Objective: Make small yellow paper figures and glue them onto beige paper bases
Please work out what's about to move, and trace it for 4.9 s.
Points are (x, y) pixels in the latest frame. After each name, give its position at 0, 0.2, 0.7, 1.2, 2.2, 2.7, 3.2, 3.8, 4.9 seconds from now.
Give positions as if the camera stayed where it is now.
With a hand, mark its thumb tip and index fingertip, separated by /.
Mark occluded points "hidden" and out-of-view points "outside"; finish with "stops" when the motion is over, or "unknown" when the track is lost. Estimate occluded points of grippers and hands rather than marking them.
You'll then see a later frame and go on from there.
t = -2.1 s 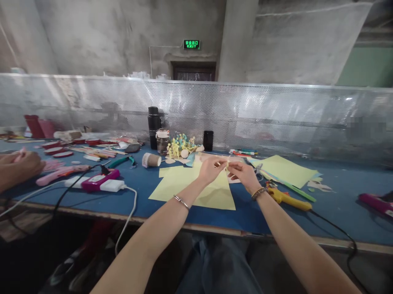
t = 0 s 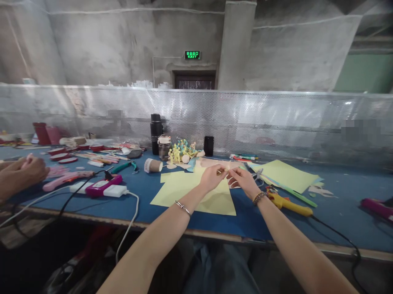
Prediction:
narrow yellow paper strip: (227, 172) (227, 173) (226, 174) (224, 178) (222, 182) (223, 180) (222, 182) (224, 178) (225, 183)

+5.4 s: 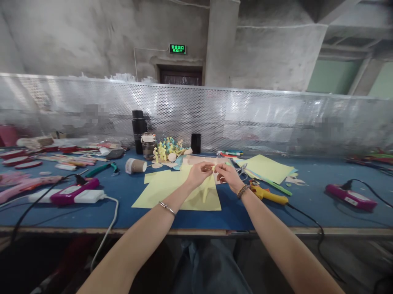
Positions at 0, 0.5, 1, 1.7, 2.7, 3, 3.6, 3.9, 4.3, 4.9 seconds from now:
narrow yellow paper strip: (210, 179) (209, 178) (209, 178) (209, 179) (210, 175) (210, 175) (212, 172) (212, 171) stops

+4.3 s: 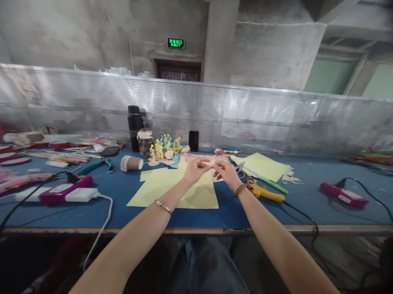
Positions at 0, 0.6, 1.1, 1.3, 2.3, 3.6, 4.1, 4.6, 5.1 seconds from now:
narrow yellow paper strip: (209, 165) (210, 166) (205, 176) (205, 175) (209, 169) stops

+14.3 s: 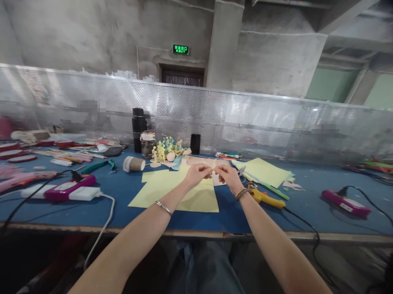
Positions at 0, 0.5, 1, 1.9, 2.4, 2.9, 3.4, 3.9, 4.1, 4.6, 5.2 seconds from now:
right hand: (215, 168)/(215, 172) (215, 168)/(216, 174) (215, 168)/(215, 174) (215, 167)/(216, 173) (215, 168)/(216, 174) (215, 168)/(216, 174) (215, 168)/(216, 173) (215, 168)/(216, 173) (215, 168)/(216, 173) (210, 174)/(211, 174) (212, 171)/(213, 172)

